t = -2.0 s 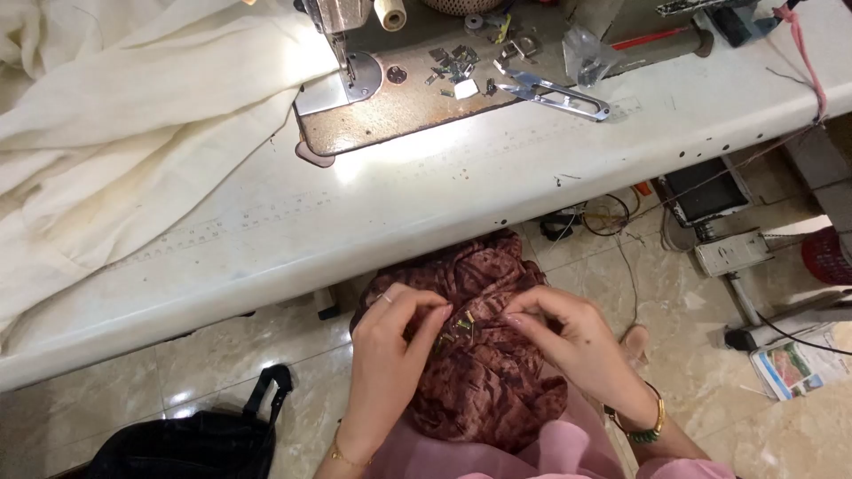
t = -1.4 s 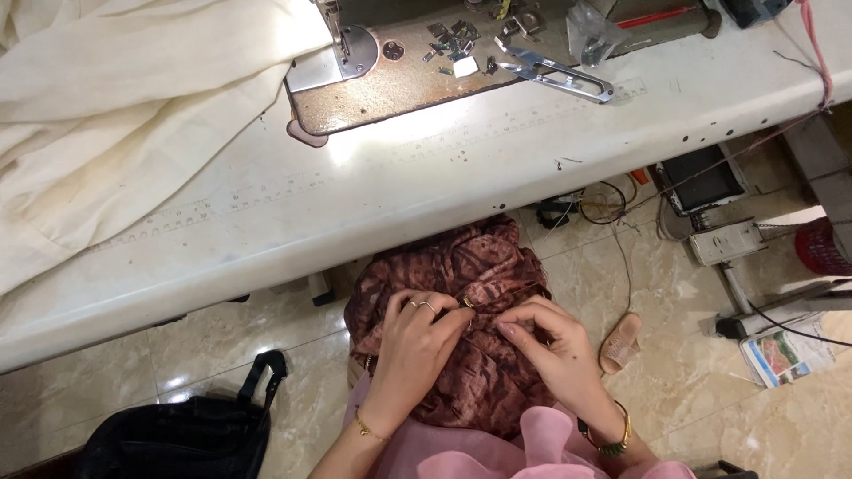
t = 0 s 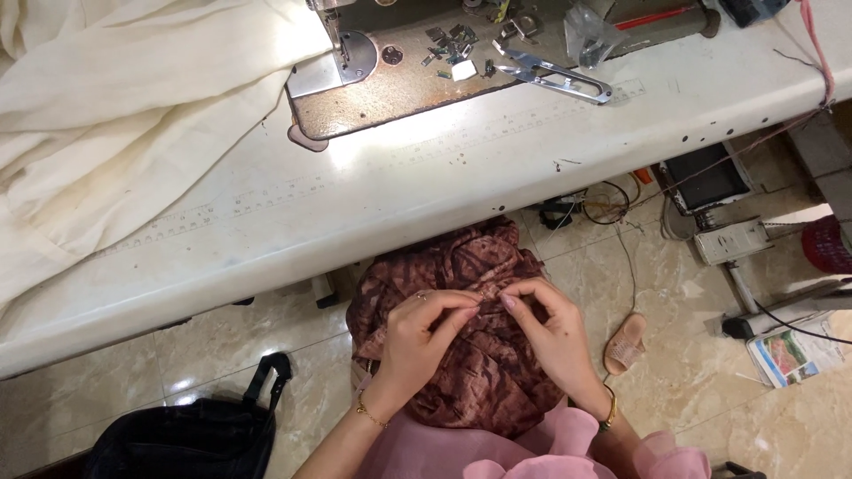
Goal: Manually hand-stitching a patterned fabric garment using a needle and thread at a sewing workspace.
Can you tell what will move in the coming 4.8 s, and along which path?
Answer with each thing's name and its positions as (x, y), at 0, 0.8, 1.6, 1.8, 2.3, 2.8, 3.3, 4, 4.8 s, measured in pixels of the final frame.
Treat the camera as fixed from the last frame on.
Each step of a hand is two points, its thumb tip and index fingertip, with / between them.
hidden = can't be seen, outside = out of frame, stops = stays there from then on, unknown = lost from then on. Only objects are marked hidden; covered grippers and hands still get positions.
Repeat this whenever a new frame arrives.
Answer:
maroon patterned garment: (457, 327) (462, 322) (463, 313) (464, 311) (453, 329) (457, 337) stops
sewing needle with thread: hidden hidden hidden hidden (567, 236) (584, 244) (583, 244) stops
left hand: (472, 310)/(474, 302) (468, 313)/(468, 305) (454, 315)/(462, 305) (463, 305)/(470, 299) (507, 294)/(514, 284) stops

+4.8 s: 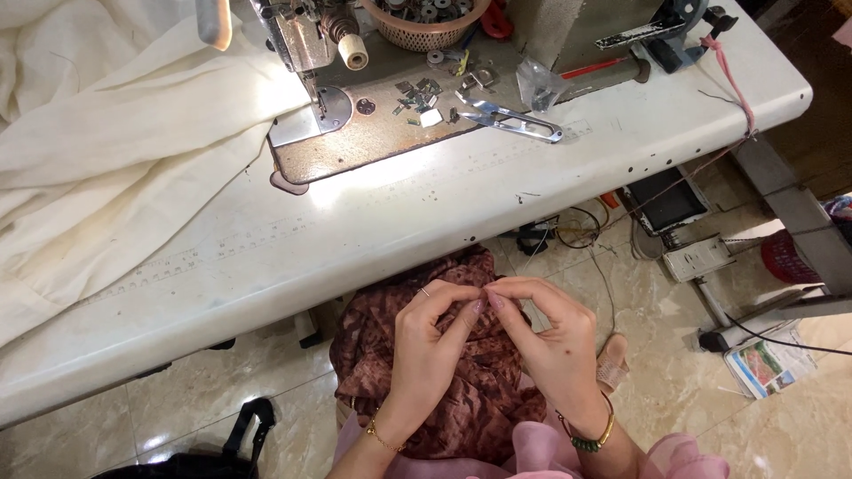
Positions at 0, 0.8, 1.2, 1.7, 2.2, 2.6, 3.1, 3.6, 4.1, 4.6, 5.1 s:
sewing needle with thread: (535, 253) (534, 253) (535, 253) (536, 250) (535, 249) (535, 249) (534, 249) (532, 248) (531, 247) (529, 249) (511, 272)
left hand: (477, 305)/(479, 295) (475, 306)/(476, 295) (476, 307)/(477, 295) (472, 306)/(473, 294) (471, 308)/(475, 294) (473, 308)/(474, 296) (474, 308)/(474, 295) (474, 307)/(476, 294) (481, 310)/(482, 298) (481, 315)/(483, 302) (472, 326)/(470, 318)
right hand: (497, 299)/(494, 286) (496, 301)/(493, 288) (498, 301)/(494, 287) (495, 302)/(492, 287) (495, 303)/(492, 288) (496, 302)/(492, 288) (496, 301)/(493, 287) (497, 299)/(495, 284) (497, 301)/(493, 287) (526, 280)/(517, 273) (491, 324)/(486, 303)

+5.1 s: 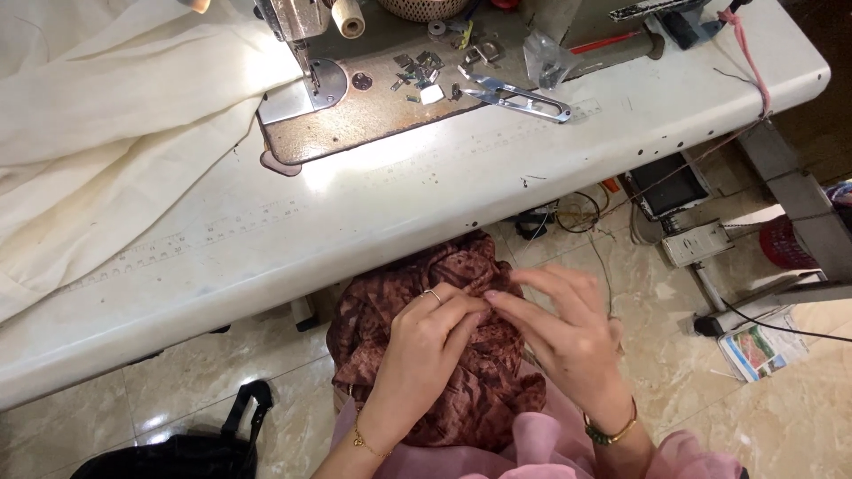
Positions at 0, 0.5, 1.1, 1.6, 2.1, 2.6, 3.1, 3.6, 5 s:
sewing needle with thread: (523, 259) (505, 279) (503, 287) (508, 271) (486, 246) (469, 265) (467, 270) (468, 270) (499, 293)
left hand: (482, 314)/(480, 306) (447, 316)/(438, 308) (452, 335)/(437, 321) (474, 304)/(466, 309) (441, 300)/(448, 289) (442, 301)/(454, 292) (435, 290)/(451, 290) (436, 281)/(455, 286) (439, 284)/(450, 281)
right hand: (502, 313)/(498, 291) (526, 308)/(513, 291) (497, 316)/(493, 300) (518, 281)/(522, 273) (483, 283)/(473, 258) (460, 297)/(464, 282) (460, 301)/(462, 287) (460, 300)/(463, 288) (469, 333)/(451, 320)

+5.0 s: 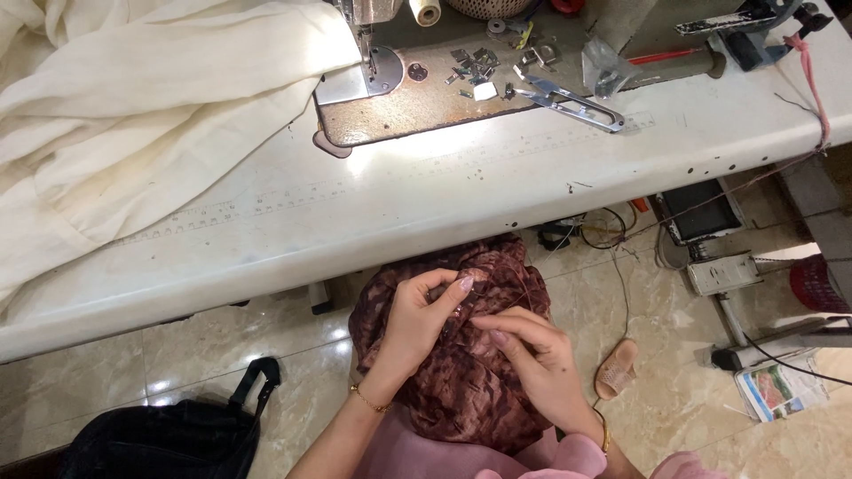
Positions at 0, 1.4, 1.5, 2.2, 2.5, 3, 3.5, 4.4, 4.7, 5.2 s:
maroon patterned garment: (457, 342) (459, 340) (459, 340) (456, 337) (458, 336) (456, 337) (458, 342) (459, 342) (463, 342) (486, 345)
left hand: (467, 282)/(477, 281) (478, 289)/(482, 286) (480, 290)/(485, 283) (475, 286)/(486, 286) (472, 289)/(482, 288) (471, 286)/(484, 282) (470, 280)/(479, 275) (463, 277)/(472, 275) (465, 276)/(473, 278) (522, 273)/(517, 274)
right hand: (492, 335)/(476, 319) (489, 334)/(478, 311) (491, 326)/(491, 299) (478, 319)/(466, 313) (484, 300)/(472, 302) (493, 302)/(484, 303) (555, 361)/(546, 364) (581, 296)/(573, 296) (677, 260)/(676, 261) (673, 264)/(673, 260)

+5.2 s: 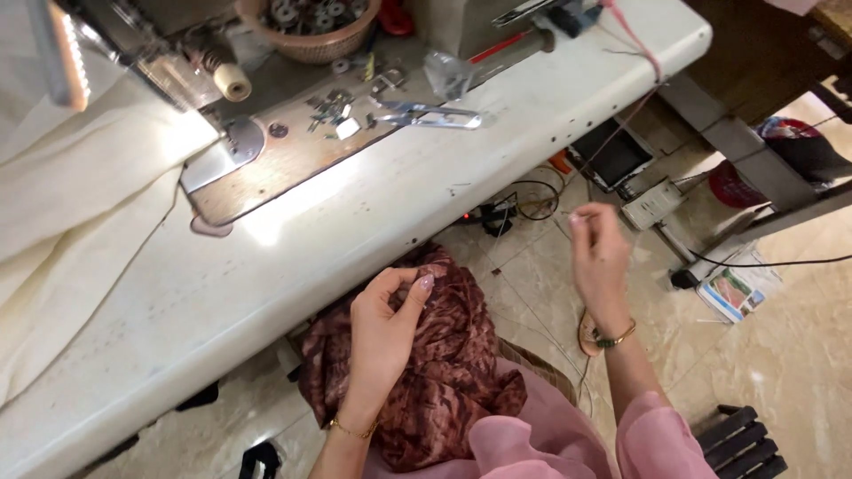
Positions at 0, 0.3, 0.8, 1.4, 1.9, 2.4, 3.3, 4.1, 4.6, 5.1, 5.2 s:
maroon patterned garment: (415, 358) (423, 349) (418, 350) (419, 348) (418, 349) (416, 350) (410, 351) (406, 354) (405, 356) (396, 364) (394, 366)
sewing needle with thread: hidden hidden hidden hidden hidden hidden (472, 274) (434, 287) (426, 292) stops
left hand: (427, 278)/(426, 280) (425, 272)/(429, 274) (412, 268)/(420, 270) (412, 270)/(419, 272) (408, 273)/(416, 276) (407, 277)/(413, 283) (396, 289)/(412, 298) (406, 299)/(413, 291) (407, 306)/(414, 297) (409, 314)/(414, 308) (408, 315)/(412, 308)
right hand: (572, 219)/(572, 215) (489, 271)/(472, 252) (493, 275)/(484, 277) (529, 250)/(529, 228) (494, 266)/(489, 272) (502, 261)/(500, 249) (427, 291)/(426, 293) (445, 295)/(441, 283) (434, 296)/(430, 287) stops

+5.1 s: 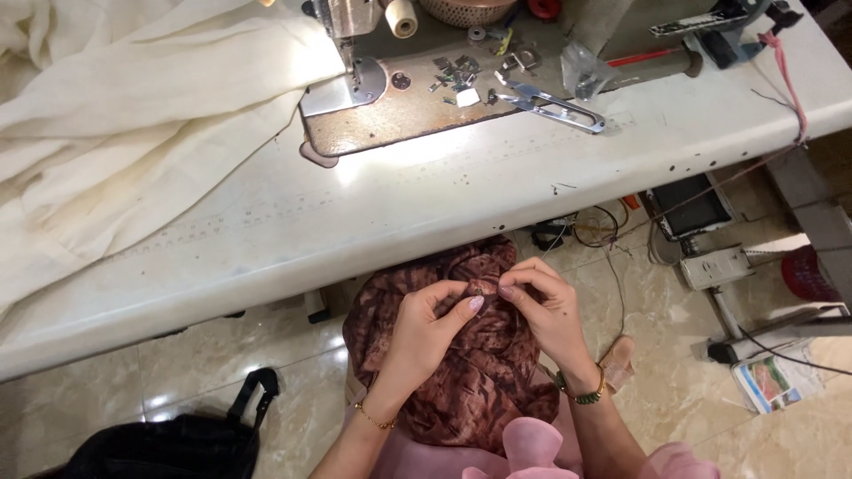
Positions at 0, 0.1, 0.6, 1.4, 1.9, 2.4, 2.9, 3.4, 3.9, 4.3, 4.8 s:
sewing needle with thread: (494, 287) (491, 288) (489, 290) (488, 285) (479, 283) (477, 281) (477, 281) (487, 293) (536, 253) (509, 252) (484, 294)
left hand: (479, 301)/(481, 296) (478, 301)/(480, 297) (475, 306)/(479, 300) (477, 308)/(481, 298) (478, 306)/(480, 299) (472, 304)/(473, 300) (475, 306)/(481, 297) (472, 306)/(478, 300) (446, 283)/(449, 318) (465, 297)/(468, 297) (445, 293)/(454, 286)
right hand: (502, 290)/(499, 284) (500, 290)/(498, 285) (497, 291)/(495, 285) (497, 289)/(496, 281) (488, 275)/(492, 270) (495, 274)/(501, 267) (497, 273)/(503, 268) (494, 293)/(492, 289) (539, 281)/(530, 271) (512, 282)/(496, 270) (499, 307)/(494, 292)

